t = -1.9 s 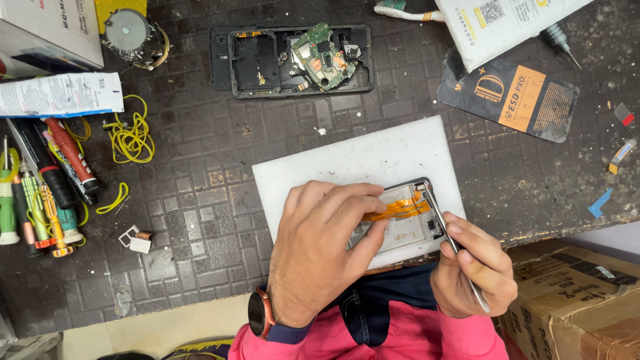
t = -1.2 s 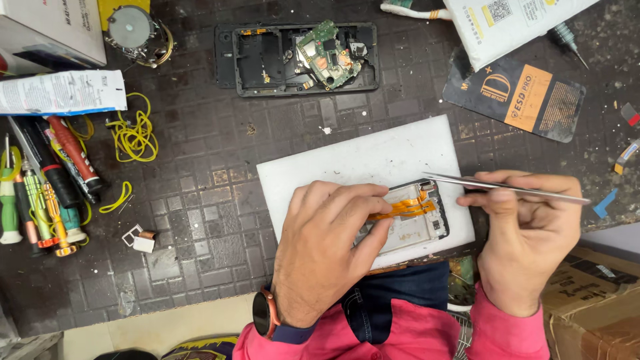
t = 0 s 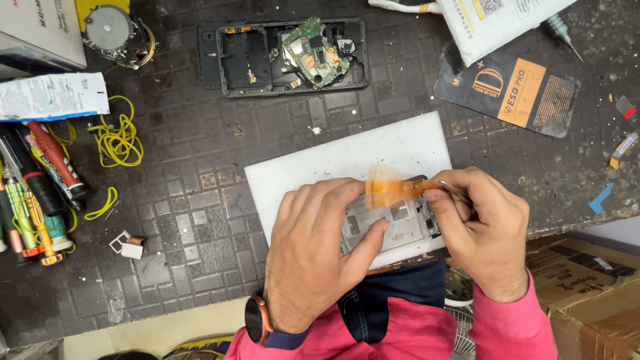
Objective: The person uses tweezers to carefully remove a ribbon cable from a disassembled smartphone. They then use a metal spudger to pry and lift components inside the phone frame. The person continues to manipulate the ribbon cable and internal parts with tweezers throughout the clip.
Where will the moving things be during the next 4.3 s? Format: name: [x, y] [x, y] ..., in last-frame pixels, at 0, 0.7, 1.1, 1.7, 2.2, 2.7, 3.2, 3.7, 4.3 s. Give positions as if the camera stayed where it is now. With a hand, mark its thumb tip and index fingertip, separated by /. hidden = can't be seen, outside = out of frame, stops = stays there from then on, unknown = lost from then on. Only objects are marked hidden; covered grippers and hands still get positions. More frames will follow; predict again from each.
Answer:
metal tweezers: [455, 192] [471, 183] [493, 180] [445, 191] [459, 182] [489, 178] [463, 120] [447, 37] [435, 138]
orange ribbon cable: [398, 189] [415, 157] [425, 154] [414, 165] [436, 158] [461, 154] [425, 96] [298, 2] [298, 2]
left hand: [381, 225]/[362, 185] [377, 222]/[368, 198] [378, 222]/[374, 203] [378, 222]/[372, 204] [379, 220]/[371, 208] [378, 220]/[371, 207] [380, 221]/[374, 209] [372, 218]/[361, 194] [337, 229]/[357, 186]
right hand: [432, 188]/[440, 181] [437, 185]/[442, 181] [445, 185]/[451, 186] [414, 198]/[433, 180] [432, 182]/[446, 178] [443, 180]/[453, 177] [425, 133]/[443, 124] [409, 89]/[417, 62] [420, 193]/[413, 158]

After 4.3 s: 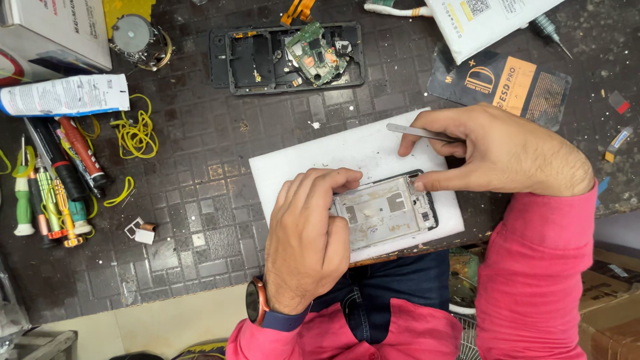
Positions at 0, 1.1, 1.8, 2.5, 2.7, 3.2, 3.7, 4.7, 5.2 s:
metal tweezers: [428, 134] [424, 137] [421, 133] [417, 135] [415, 124] [418, 115] [420, 116] [422, 112] [424, 96]
phone frame with cracked screen: [376, 214] [376, 214] [376, 214] [375, 209] [373, 210] [374, 215] [373, 215] [320, 206] [339, 181]
left hand: [331, 217]/[349, 176] [340, 206]/[355, 180] [342, 205]/[355, 182] [395, 249]/[371, 176] [392, 242]/[372, 170] [391, 242]/[369, 180] [391, 249]/[361, 180] [278, 178]/[347, 173] [315, 161]/[349, 137]
right hand: [415, 187]/[408, 154] [412, 168]/[397, 147] [413, 170]/[398, 142] [413, 169]/[401, 137] [405, 154]/[405, 137] [401, 141]/[406, 132] [402, 145]/[407, 131] [406, 125]/[414, 123] [419, 95]/[425, 106]

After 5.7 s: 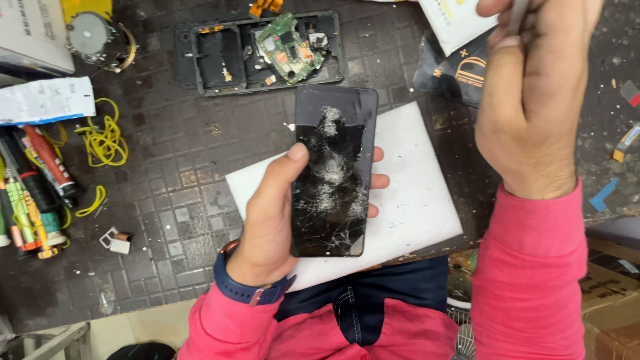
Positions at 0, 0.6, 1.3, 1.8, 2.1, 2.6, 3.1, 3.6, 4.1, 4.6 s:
metal tweezers: [518, 18] [525, 141] [449, 292] [434, 290] [419, 296] [410, 293] [413, 277] [452, 284] [390, 285] [391, 275]
phone frame with cracked screen: [333, 172] [333, 172] [335, 170] [336, 167] [330, 167] [328, 171] [324, 168] [311, 167] stops
left hand: [297, 145]/[360, 134] [311, 145]/[361, 134] [306, 141]/[361, 133] [289, 133]/[360, 128] [277, 129]/[356, 122] [301, 137]/[360, 142] [301, 140]/[363, 160] [292, 138]/[345, 149] stops
right hand: [516, 51]/[496, 37] [511, 130]/[545, 134] [410, 270]/[452, 273] [398, 268]/[440, 273] [391, 281]/[430, 283] [396, 286]/[428, 283] [401, 276]/[431, 272] [448, 289]/[445, 270] [402, 289]/[394, 263] [403, 286]/[401, 256]

